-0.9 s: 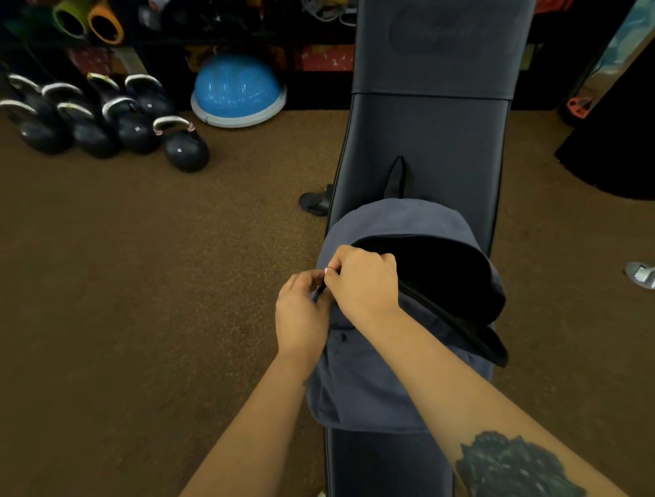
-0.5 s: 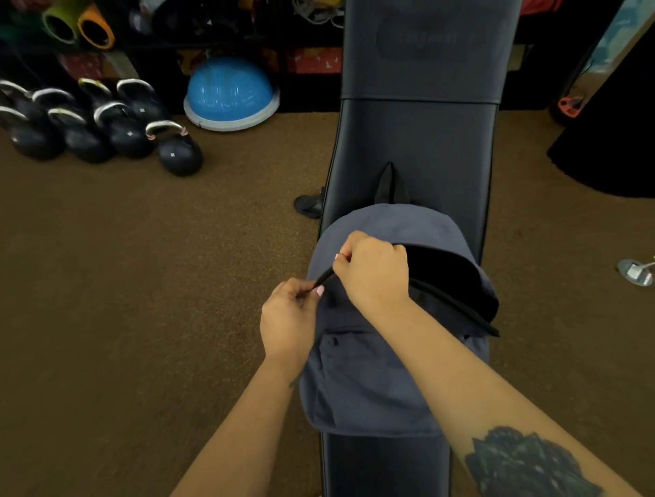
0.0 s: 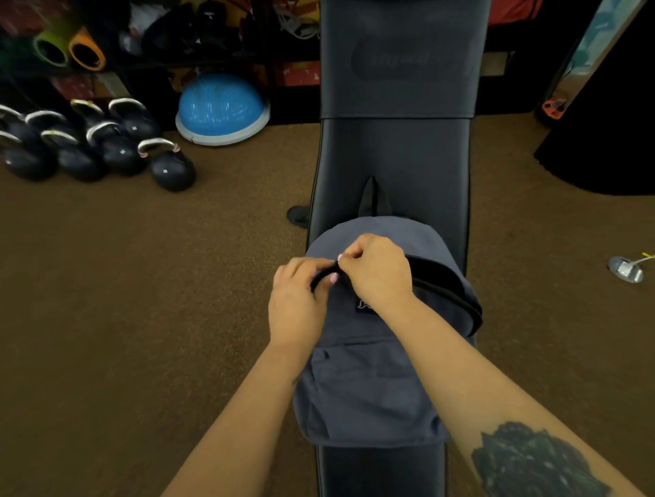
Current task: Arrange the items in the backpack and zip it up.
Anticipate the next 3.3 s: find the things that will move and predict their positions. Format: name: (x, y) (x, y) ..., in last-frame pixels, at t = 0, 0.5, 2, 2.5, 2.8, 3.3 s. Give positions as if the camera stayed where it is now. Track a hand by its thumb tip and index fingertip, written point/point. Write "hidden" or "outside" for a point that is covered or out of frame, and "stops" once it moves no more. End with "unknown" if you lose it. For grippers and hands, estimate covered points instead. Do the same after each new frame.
gray-blue backpack: (383, 333) (390, 333) (409, 330) (407, 329) (405, 329) (401, 329)
left hand: (331, 273)/(331, 264) (334, 264)/(332, 264) (430, 268)/(430, 255) (446, 251)/(445, 248) (455, 257)/(453, 251) (467, 268)/(468, 264)
right hand: (341, 252)/(345, 262) (373, 247)/(377, 254) (459, 261)/(464, 266) (471, 274)/(473, 278) (482, 300)/(485, 303) (478, 308)/(476, 312)

